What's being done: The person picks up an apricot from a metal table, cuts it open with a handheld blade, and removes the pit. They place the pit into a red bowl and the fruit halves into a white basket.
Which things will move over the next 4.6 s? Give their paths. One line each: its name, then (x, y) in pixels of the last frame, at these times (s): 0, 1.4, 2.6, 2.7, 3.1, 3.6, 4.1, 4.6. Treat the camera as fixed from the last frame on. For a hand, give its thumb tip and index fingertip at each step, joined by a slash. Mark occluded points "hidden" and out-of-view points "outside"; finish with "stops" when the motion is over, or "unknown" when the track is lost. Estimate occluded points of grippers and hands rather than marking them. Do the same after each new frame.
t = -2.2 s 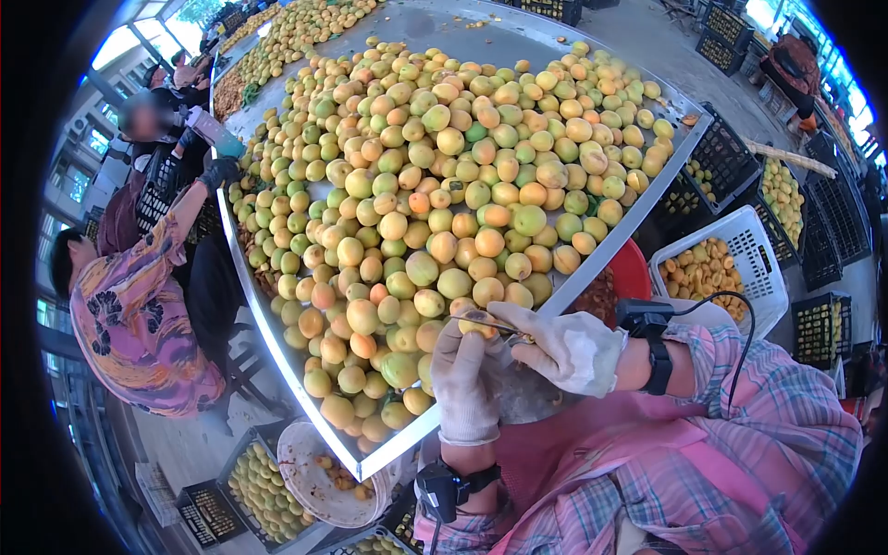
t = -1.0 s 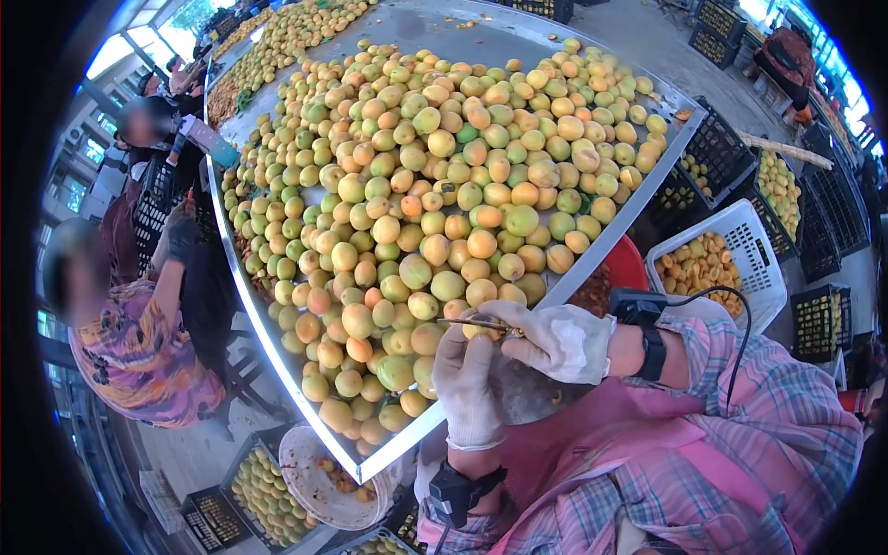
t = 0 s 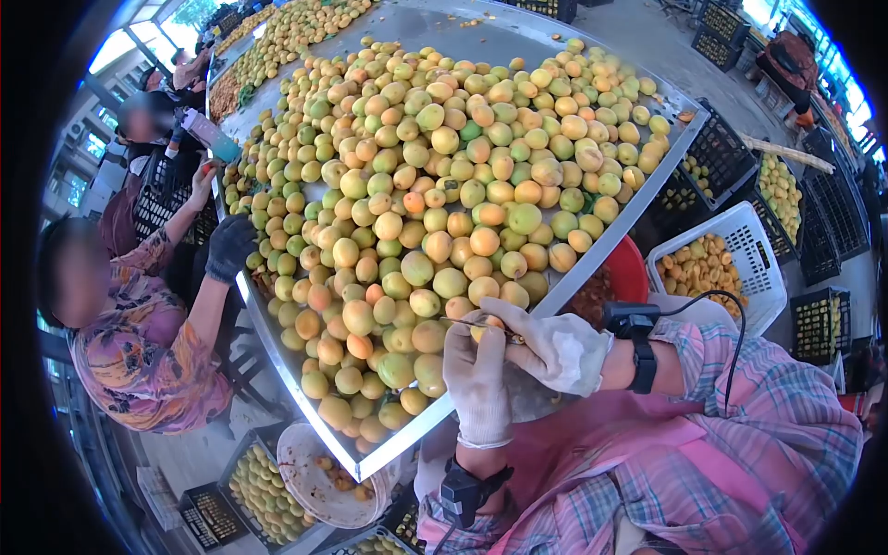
red-handled curved knife: (506, 333) (505, 344) (526, 317) (526, 313) (543, 298) (524, 319) (542, 278) (541, 295)
apricot: (487, 330) (480, 334) (491, 315) (491, 314) (502, 309) (495, 340) (500, 318) (509, 322)
left hand: (493, 327)/(489, 317) (489, 334)/(491, 325) (487, 333)/(484, 314) (489, 331)/(485, 312) (496, 327)/(496, 316) (502, 333)/(499, 325) (496, 330)/(492, 320) (511, 337)/(500, 321)
right hand: (504, 350)/(492, 301) (504, 364)/(490, 305) (519, 317)/(511, 330) (518, 316)/(515, 330) (526, 324)/(513, 295) (526, 329)/(512, 296) (535, 304)/(525, 292) (525, 298)/(509, 302)

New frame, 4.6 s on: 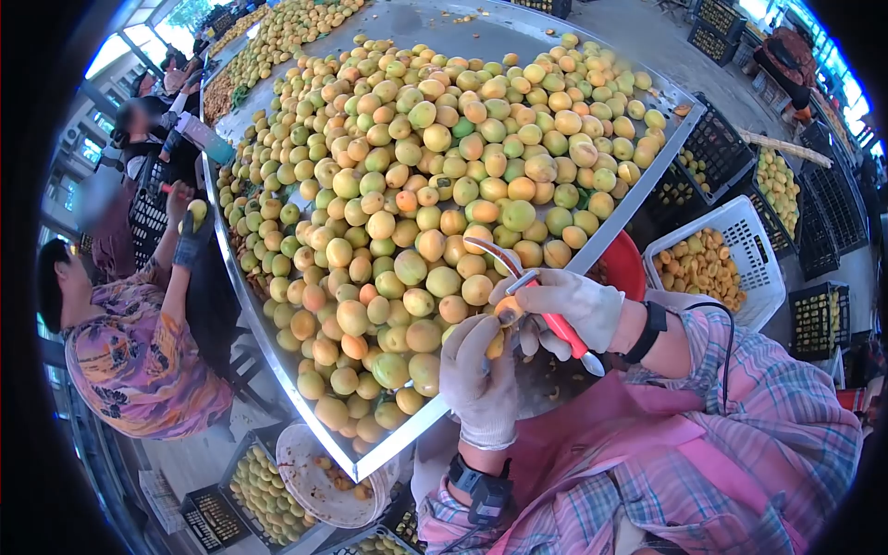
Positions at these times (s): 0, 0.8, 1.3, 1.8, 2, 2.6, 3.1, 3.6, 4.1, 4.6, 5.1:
red-handled curved knife: (534, 294) (546, 284) (534, 306) (445, 410) (349, 485) (432, 460) (611, 379) (634, 357) (744, 257) (524, 227) (468, 219)
apricot: (502, 322) (478, 331) (452, 345) (405, 396) (399, 404) (382, 426) (522, 395) (605, 376) hidden hidden hidden
blemished apricot half: hidden (515, 307) (504, 313) (409, 421) (322, 499) hidden hidden hidden hidden hidden hidden
left hand: (504, 337)/(493, 321) (477, 337)/(481, 298) (450, 351)/(453, 319) (409, 398)/(408, 375) (398, 408)/(403, 390) (381, 429)/(380, 405) (528, 407)/(494, 364) (611, 386)/(580, 335) (566, 370)/(548, 337) (464, 354)/(462, 322) (460, 340)/(461, 314)
right hand: (517, 297)/(502, 302) (541, 311)/(506, 299) (521, 297)/(495, 292) (411, 413)/(404, 403) (328, 503)/(321, 480) (408, 468)/(392, 452) (580, 398)/(569, 359) (618, 385)/(600, 364) (732, 260)/(726, 237) (522, 256)/(512, 224) (474, 246)/(459, 212)

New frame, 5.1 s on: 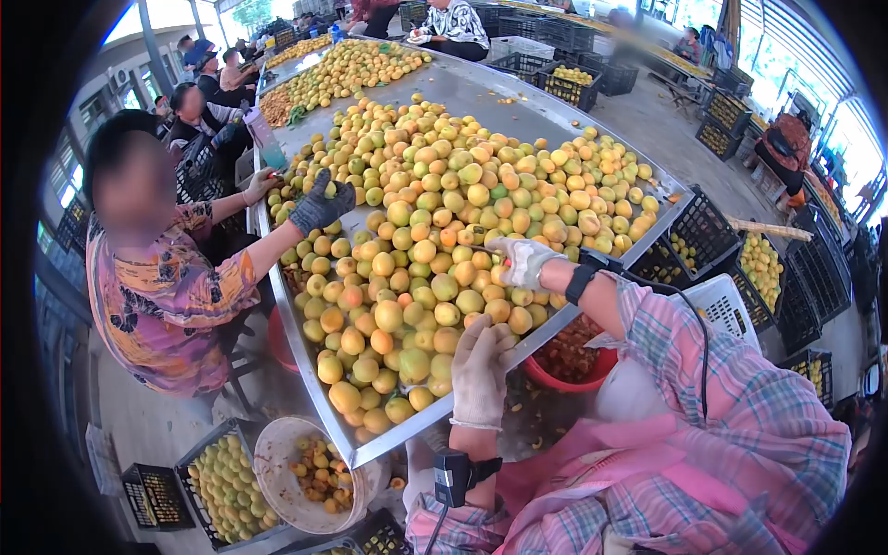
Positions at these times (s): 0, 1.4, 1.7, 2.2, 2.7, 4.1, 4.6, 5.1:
red-handled curved knife: (499, 254) (542, 304) (556, 313) (551, 321) (560, 312) (546, 318) (544, 313) (548, 327)
apricot: hidden (501, 311) (502, 311) (518, 316) (529, 323) (532, 342) (524, 338) (522, 337)
left hand: (488, 330)/(489, 316) (513, 320)/(485, 298) (511, 314)/(485, 294) (537, 321)/(512, 302) (541, 330)/(525, 313) (549, 350)/(534, 330) (539, 342)/(521, 322) (536, 341)/(518, 320)
right hand: (501, 274)/(492, 249) (536, 289)/(511, 292) (549, 289)/(529, 294) (545, 330)/(531, 293) (553, 325)/(539, 280) (543, 336)/(534, 293) (542, 334)/(538, 308) (551, 315)/(559, 349)

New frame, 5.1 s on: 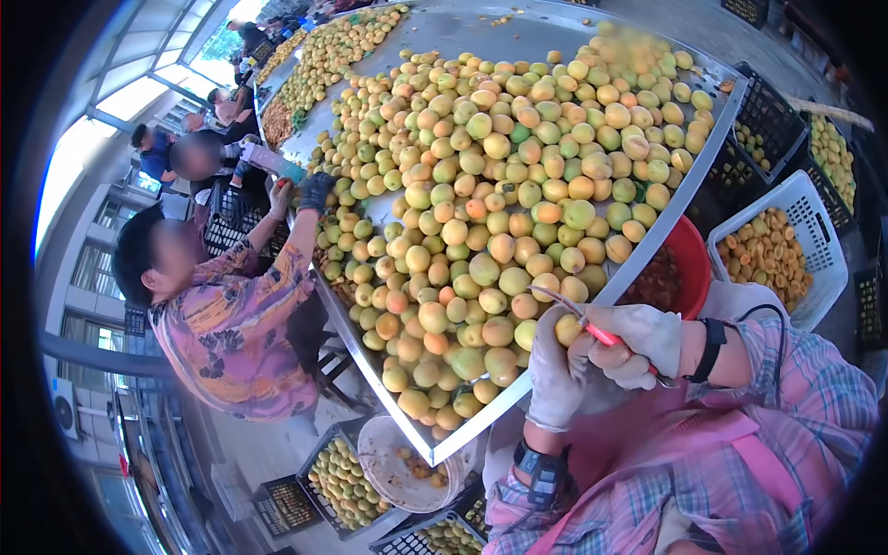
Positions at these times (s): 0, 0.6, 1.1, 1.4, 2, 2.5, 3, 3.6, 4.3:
apricot: (569, 330) (553, 335) (562, 337) (563, 343) (534, 345) (550, 337) (558, 341) (553, 337) (555, 332)
left hand: (585, 334)/(562, 309) (568, 347)/(558, 311) (580, 356)/(561, 311) (581, 361)/(556, 315) (543, 356)/(536, 316) (551, 355)/(557, 314) (566, 357)/(562, 315) (565, 347)/(555, 315) (553, 347)/(567, 322)
right hand: (593, 311)/(605, 356) (597, 349)/(598, 326) (626, 468)/(621, 438) (557, 438)/(560, 412) (586, 367)/(587, 345) (594, 357)/(592, 337) (585, 362)/(585, 338) (577, 359)/(576, 338) (575, 355)/(576, 336)

